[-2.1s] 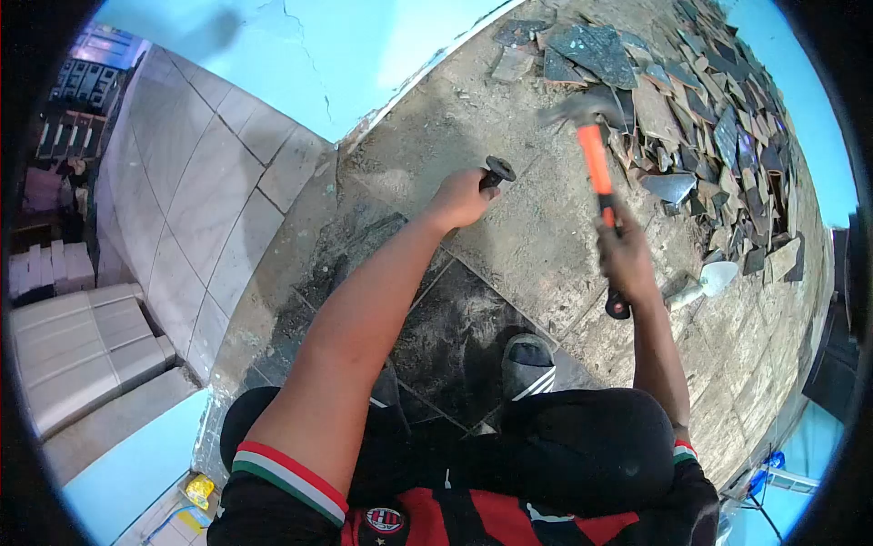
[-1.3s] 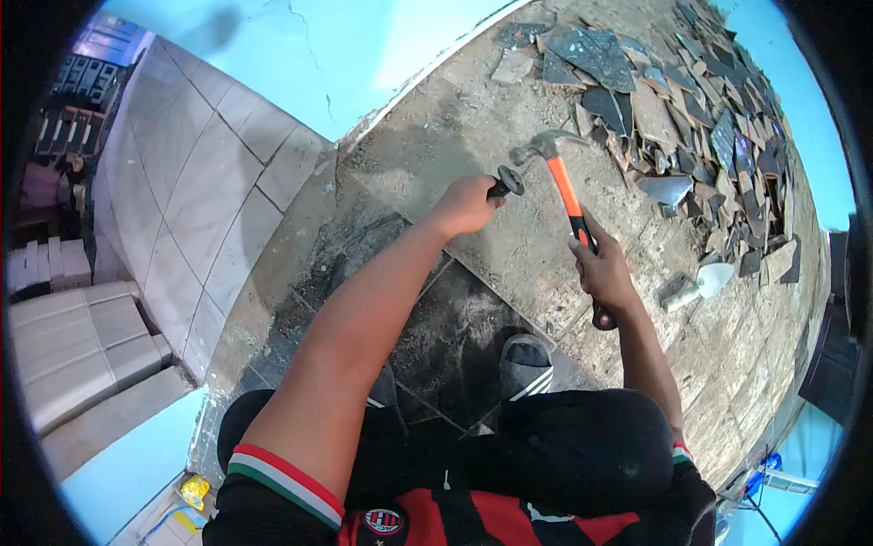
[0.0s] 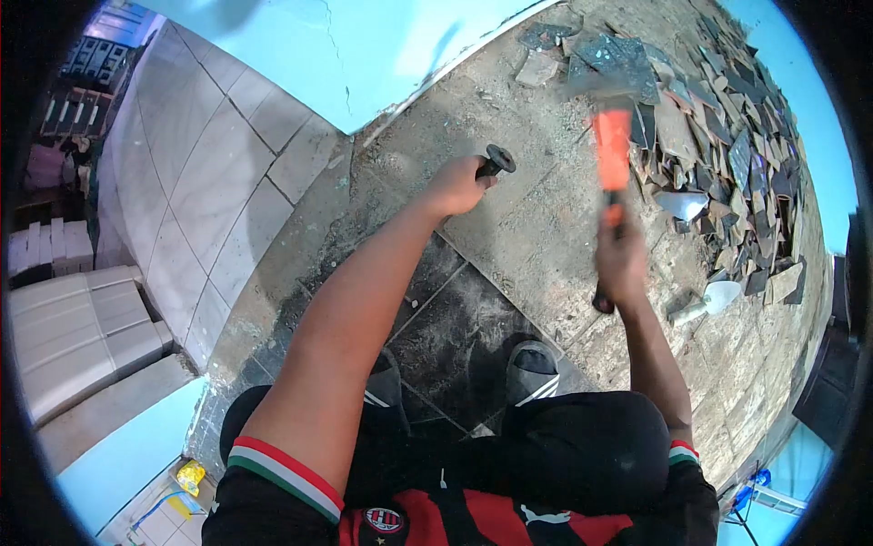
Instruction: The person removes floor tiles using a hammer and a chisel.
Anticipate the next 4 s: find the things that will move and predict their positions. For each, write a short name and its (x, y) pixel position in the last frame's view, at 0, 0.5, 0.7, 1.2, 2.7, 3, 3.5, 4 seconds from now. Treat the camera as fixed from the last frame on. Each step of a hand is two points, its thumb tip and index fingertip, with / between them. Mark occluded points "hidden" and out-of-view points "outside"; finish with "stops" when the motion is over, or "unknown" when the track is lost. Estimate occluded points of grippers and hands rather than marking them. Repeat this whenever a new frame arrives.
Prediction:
claw hammer with orange and black handle: (614, 188) (590, 212) (600, 208) (633, 149) (574, 260) (577, 251) (612, 249) (566, 134)
chisel with round black hand guard: (488, 168) (462, 155) (464, 151) (466, 150) (447, 156) (451, 161) (448, 137) (454, 136)
left hand: (495, 180)/(485, 175) (473, 167)/(462, 162) (474, 161)/(461, 155) (480, 160)/(463, 159) (466, 170)/(454, 162) (467, 172)/(458, 164) (463, 146)/(453, 151) (465, 144)/(464, 136)
right hand: (603, 216)/(618, 184) (585, 248)/(596, 214) (594, 240)/(606, 208) (616, 175)/(637, 148) (568, 268)/(563, 267) (566, 260)/(567, 262) (604, 253)/(605, 266) (555, 135)/(557, 158)

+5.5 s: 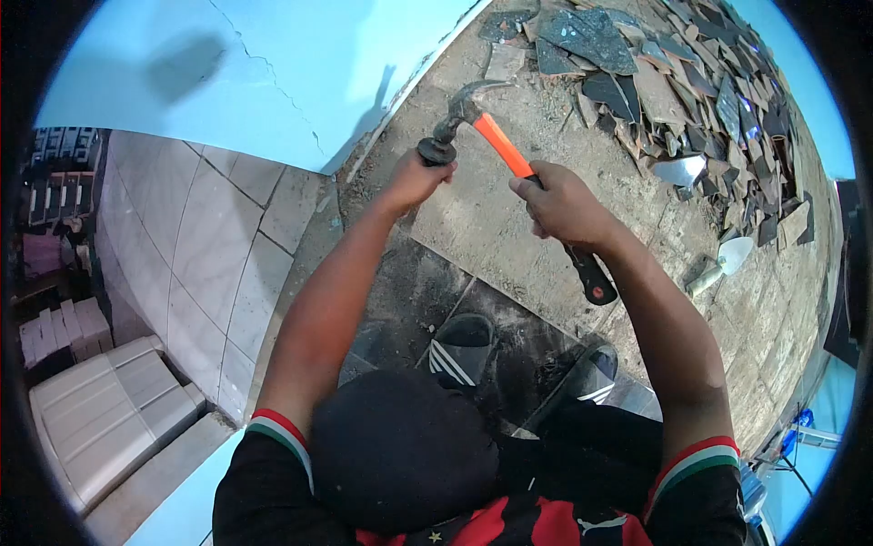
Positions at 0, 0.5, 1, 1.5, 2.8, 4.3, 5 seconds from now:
claw hammer with orange and black handle: (524, 173) (548, 151) (565, 157) (552, 159) (569, 105) (544, 153) (568, 162)
left hand: (455, 168)/(445, 167) (467, 170)/(462, 164) (434, 156)/(427, 150) (440, 153)/(433, 147) (447, 157)/(441, 152) (460, 161)/(454, 154) (440, 145)/(431, 142)
right hand: (515, 181)/(526, 191) (533, 150)/(548, 158) (552, 157)/(562, 183) (540, 159)/(552, 186) (561, 101)/(566, 125) (535, 150)/(544, 170) (558, 159)/(563, 182)

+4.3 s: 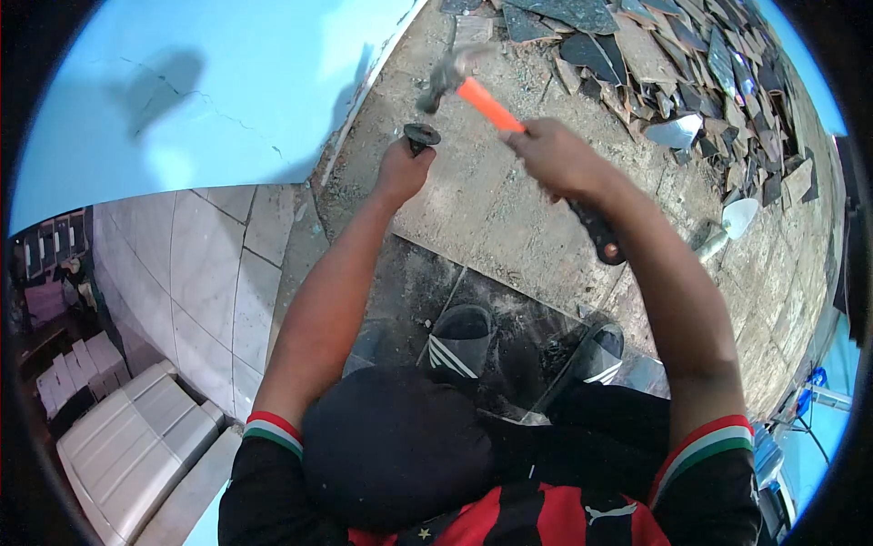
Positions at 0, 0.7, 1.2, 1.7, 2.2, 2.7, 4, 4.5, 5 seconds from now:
claw hammer with orange and black handle: (518, 134) (549, 140) (533, 125) (483, 120) (487, 127) (529, 123) (457, 127) (523, 115) (502, 109)
chisel with round black hand guard: (417, 142) (391, 137) (382, 136) (375, 133) (377, 133) (351, 128) (371, 125) (342, 124) (353, 119)
left hand: (432, 149)/(426, 142) (408, 136)/(400, 132) (399, 141)/(390, 139) (392, 136)/(385, 127) (394, 136)/(391, 129) (368, 132)/(360, 134) (385, 130)/(379, 122) (359, 132)/(351, 136) (367, 121)/(362, 118)
right hand: (507, 132)/(522, 152) (536, 138)/(545, 163) (520, 121)/(528, 151) (468, 115)/(487, 137) (474, 126)/(489, 151) (517, 120)/(528, 146) (449, 125)/(465, 148) (506, 108)/(516, 133) (487, 103)/(499, 129)

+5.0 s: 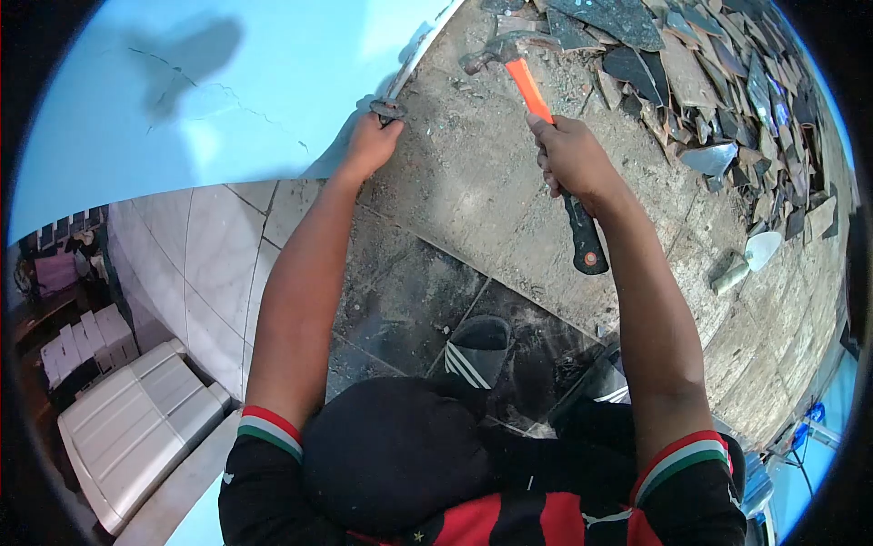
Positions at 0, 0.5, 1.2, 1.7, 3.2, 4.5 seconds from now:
claw hammer with orange and black handle: (547, 126) (486, 139) (531, 93) (538, 89) (697, 264) (634, 311)
chisel with round black hand guard: (385, 116) (393, 119) (398, 124) (395, 121) (347, 153) (373, 204)
left hand: (400, 120)/(395, 116) (405, 127)/(401, 122) (412, 132)/(406, 125) (409, 131)/(402, 125) (377, 137)/(375, 149) (390, 210)/(369, 204)
right hand: (532, 117)/(542, 147) (482, 129)/(496, 147) (514, 90)/(525, 115) (521, 84)/(529, 113) (693, 276)/(701, 288) (638, 331)/(644, 317)

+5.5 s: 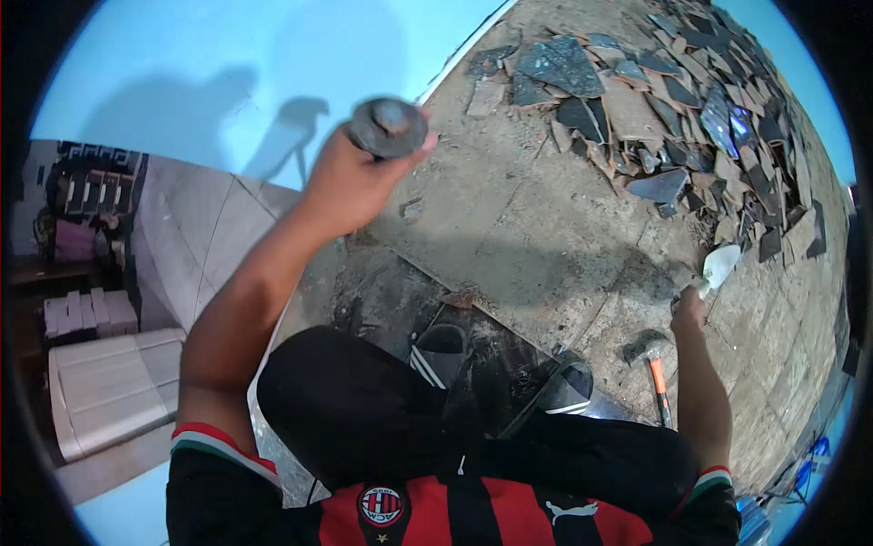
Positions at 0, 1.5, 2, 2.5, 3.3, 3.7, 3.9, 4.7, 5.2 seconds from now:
claw hammer with orange and black handle: (660, 388) (660, 388) (660, 388) (658, 379) (613, 168) (512, 205) (563, 125) (531, 179) (548, 163)
chisel with round black hand guard: (386, 136) (300, 111) (406, 172) (427, 193) (437, 192) stops
pointed metal trowel: (713, 273) (628, 149) (723, 323) (679, 296) stops
small brown tile shard: (460, 299) (619, 97) hidden hidden hidden hidden hidden hidden hidden
left hand: (428, 140)/(426, 124) (350, 76)/(353, 72) (431, 158)/(423, 170) (447, 197)/(441, 197) (450, 202)/(445, 198) (450, 203)/(447, 200) (452, 203)/(450, 199) (451, 202)/(440, 207) (453, 206)/(451, 202)
right hand: (687, 286)/(684, 292) (639, 197)/(647, 199) (702, 349)/(720, 355) (651, 372)/(661, 372) (596, 136)/(602, 122) (491, 180)/(496, 171) (557, 82)/(551, 88) (523, 137)/(532, 131) (529, 129)/(534, 127)

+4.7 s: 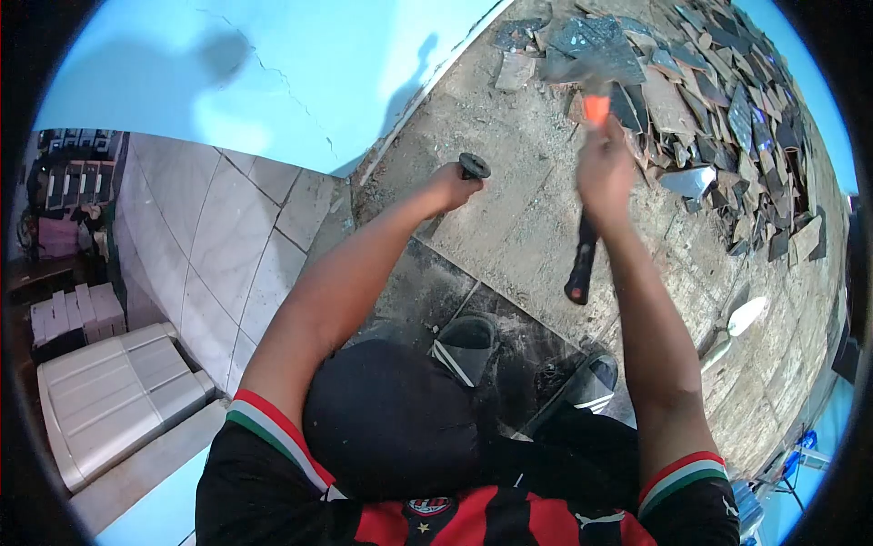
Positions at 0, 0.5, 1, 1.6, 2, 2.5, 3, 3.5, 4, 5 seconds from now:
claw hammer with orange and black handle: (595, 171) (613, 154) (608, 197) (604, 147) (548, 163) (558, 171) (551, 174) (554, 164) (606, 149) (686, 372)
chisel with round black hand guard: (468, 173) (469, 174) (450, 164) (453, 159) (459, 161) (459, 162) (460, 163) (461, 165) (453, 156) (411, 263)
left hand: (483, 183)/(470, 189) (485, 189)/(480, 183) (468, 173)/(463, 172) (467, 171)/(457, 172) (473, 172)/(467, 168) (470, 175)/(465, 166) (473, 176)/(467, 169) (473, 178)/(465, 173) (467, 169)/(462, 160) (407, 283)/(422, 238)
right hand: (591, 124)/(595, 116) (594, 114)/(592, 112) (591, 155)/(590, 149) (592, 102)/(590, 97) (533, 142)/(530, 135) (542, 145)/(540, 141) (529, 153)/(527, 155) (538, 129)/(544, 128) (586, 119)/(588, 112) (652, 354)/(664, 329)

